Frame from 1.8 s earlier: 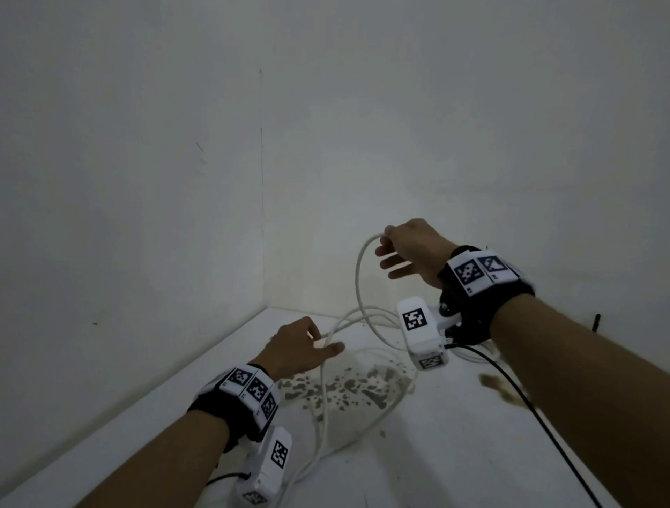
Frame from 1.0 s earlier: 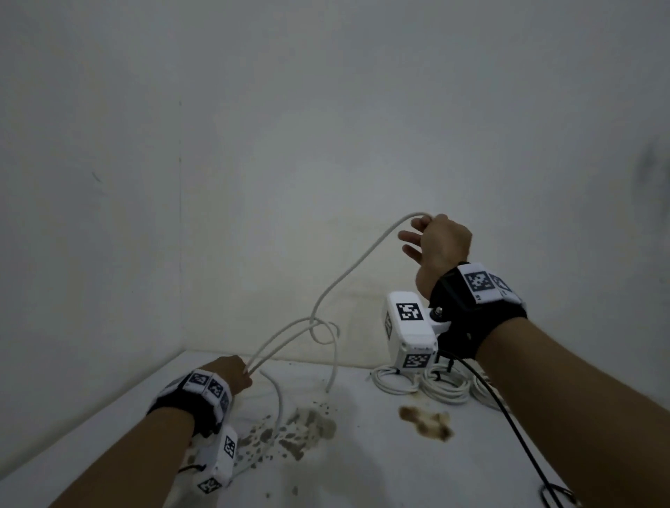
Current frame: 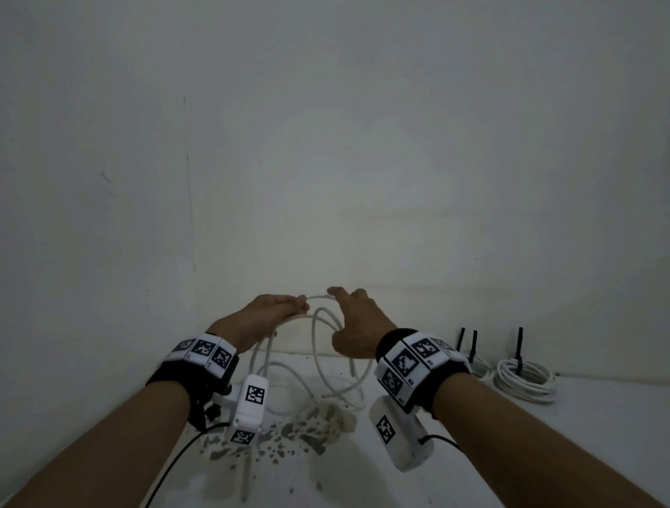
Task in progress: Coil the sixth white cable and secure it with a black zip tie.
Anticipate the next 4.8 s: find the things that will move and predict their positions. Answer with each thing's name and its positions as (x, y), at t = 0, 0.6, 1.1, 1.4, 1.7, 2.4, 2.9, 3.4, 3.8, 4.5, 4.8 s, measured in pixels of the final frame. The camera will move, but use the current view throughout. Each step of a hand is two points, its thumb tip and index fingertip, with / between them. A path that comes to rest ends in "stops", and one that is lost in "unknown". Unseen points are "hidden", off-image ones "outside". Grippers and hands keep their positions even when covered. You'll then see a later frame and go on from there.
white cable: (319, 314) (298, 273) (341, 270) (353, 279) (346, 290) (346, 267) (339, 289) (324, 297) (318, 293) (332, 374) (388, 340)
white cable: (274, 369) (261, 390) (260, 414) (280, 406) (295, 427) stops
left hand: (306, 298)/(310, 309) (304, 299)/(295, 323) (302, 294)/(278, 331) (269, 291)/(265, 318) (250, 291)/(251, 314) (327, 303)/(324, 316) (284, 331)/(260, 366) (257, 327)/(226, 349) (248, 308)/(248, 302) (322, 308)/(338, 310) (368, 339)/(383, 357)
right hand: (332, 338)/(330, 292) (351, 228)/(358, 243) (420, 226)/(418, 255) (452, 252)/(449, 278) (452, 277)/(456, 298) (356, 289)/(349, 294) (388, 298)/(393, 295) (396, 299)/(390, 316) (370, 329)/(369, 343) (351, 382)/(350, 384) (400, 330)/(401, 331)

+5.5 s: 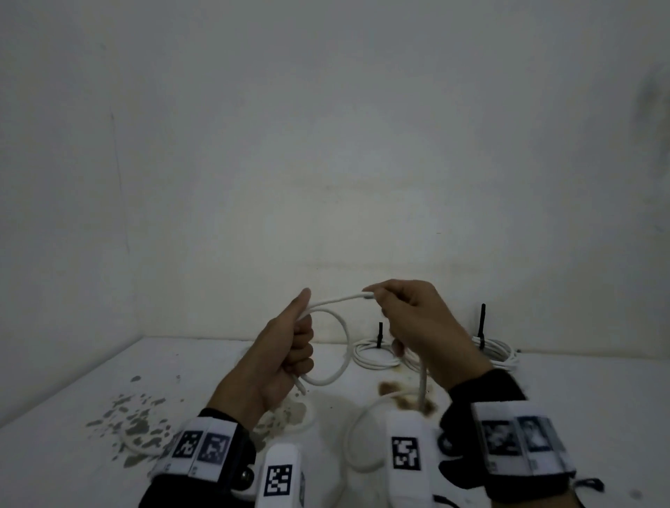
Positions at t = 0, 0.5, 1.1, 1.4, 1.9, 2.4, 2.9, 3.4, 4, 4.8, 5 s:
white cable: (343, 327) (329, 318) (332, 370) (338, 354) (309, 346) (286, 356) (265, 350) (259, 350) (246, 338) (264, 319) (274, 324)
left hand: (313, 292)/(289, 330) (299, 286)/(282, 322) (317, 294)/(285, 326) (316, 306)/(282, 330) (279, 293)/(252, 324) (263, 305)/(237, 335) (232, 300)/(217, 335) (233, 303)/(207, 335) (214, 303)/(214, 335) (235, 285)/(239, 302) (252, 282)/(256, 300)
right hand: (377, 287)/(364, 296) (326, 336)/(334, 330) (332, 328)/(343, 337) (367, 311)/(381, 322) (368, 297)/(393, 317) (367, 296)/(368, 325) (363, 273)/(375, 305) (365, 289)/(395, 310) (348, 299)/(354, 320) (251, 391)/(270, 389) (250, 389)/(273, 396)

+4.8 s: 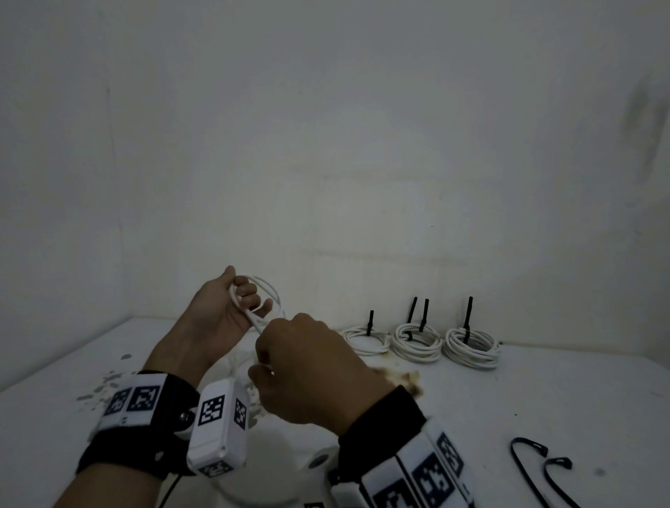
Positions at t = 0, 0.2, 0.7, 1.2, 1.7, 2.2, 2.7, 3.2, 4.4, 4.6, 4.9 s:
white cable: (262, 299) (272, 303) (320, 354) (325, 321) (319, 330) (312, 301) (278, 318) (298, 353) (289, 310) (288, 319) (293, 308)
left hand: (232, 266)/(237, 282) (249, 263)/(254, 280) (316, 302)/(313, 317) (290, 264)/(278, 303) (287, 283)/(276, 316) (280, 262)/(274, 298) (249, 273)/(231, 303) (288, 297)/(262, 318) (254, 273)/(252, 292) (249, 285)/(254, 299) (266, 286)/(270, 290)
right hand: (250, 364)/(267, 364) (248, 363)/(271, 370) (300, 294)/(323, 304) (365, 312)/(390, 339) (353, 269)/(346, 276) (313, 308)/(324, 292) (346, 299)/(366, 327) (313, 326)/(320, 334) (367, 316)/(353, 302) (367, 318)/(344, 321) (324, 333)/(329, 334)

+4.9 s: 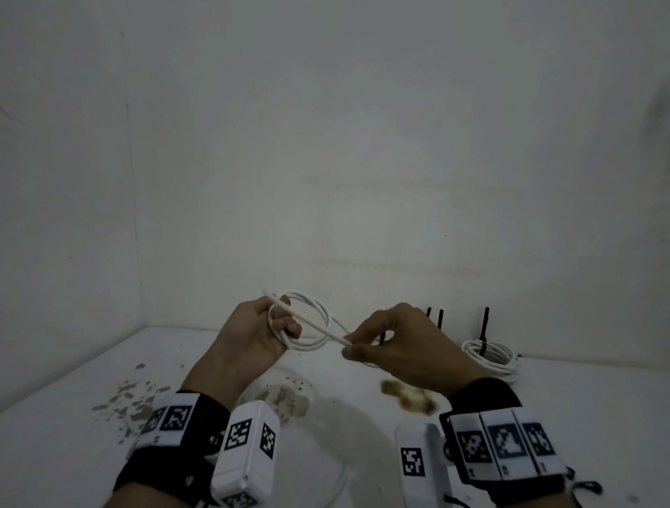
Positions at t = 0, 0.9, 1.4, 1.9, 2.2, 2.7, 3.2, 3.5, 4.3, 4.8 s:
white cable: (307, 320) (309, 306) (336, 360) (330, 359) (331, 364) (330, 374) (341, 361) (336, 358) (337, 355) (341, 361)
left hand: (279, 297)/(283, 302) (302, 294)/(314, 301) (327, 302)/(330, 324) (336, 298)/(316, 332) (326, 282)/(319, 338) (340, 296)/(323, 347) (352, 312)/(349, 335) (345, 310)/(347, 328) (324, 280)/(341, 321) (325, 314)/(319, 325)
right hand: (338, 346)/(343, 347) (307, 341)/(337, 341) (331, 312)/(322, 291) (374, 295)/(365, 296) (338, 318)/(333, 308) (342, 348)/(328, 340) (346, 342)/(346, 332) (350, 319)/(350, 327) (351, 299)/(346, 318) (357, 309)/(350, 328)

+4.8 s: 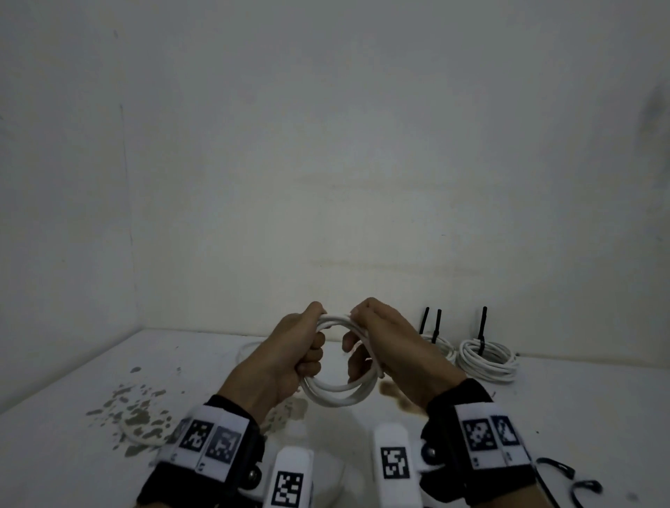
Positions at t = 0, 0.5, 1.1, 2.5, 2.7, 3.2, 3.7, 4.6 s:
white cable: (339, 362) (357, 349) (354, 340) (348, 347) (356, 362) (350, 355) (346, 348) (360, 383)
left hand: (323, 316)/(317, 327) (349, 316)/(352, 326) (328, 305)/(316, 326) (333, 302)/(304, 324) (341, 316)/(331, 338) (332, 299)/(320, 333) (328, 287)/(317, 321) (358, 318)/(351, 357)
right hand: (355, 310)/(348, 329) (376, 291)/(374, 302) (367, 286)/(361, 307) (338, 301)/(350, 317) (343, 315)/(361, 328) (355, 310)/(341, 314) (359, 294)/(351, 315) (386, 297)/(370, 330)

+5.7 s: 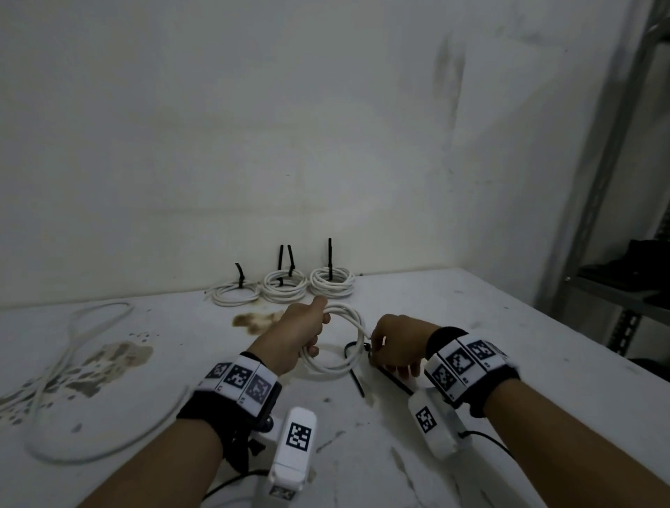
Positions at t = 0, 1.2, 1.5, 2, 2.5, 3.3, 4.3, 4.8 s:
white cable: (337, 339) (256, 337) (199, 349) (170, 328) (178, 329) (159, 334) (166, 324) (139, 318)
black zip tie: (389, 377) (223, 298) (134, 311) (110, 278) (125, 270) (115, 283) (102, 278) (17, 273)
left hand: (322, 296)/(328, 322) (257, 286)/(256, 301) (204, 290)/(206, 302) (173, 276)/(181, 287) (176, 269)/(192, 277) (167, 280)/(177, 276) (165, 269)/(175, 284) (112, 269)/(111, 305)
right hand: (376, 360)/(386, 364) (261, 312)/(265, 317) (191, 322)/(194, 331) (187, 257)/(188, 278) (187, 250)/(187, 266) (188, 268)/(177, 249) (184, 255)/(180, 262) (162, 252)/(161, 262)

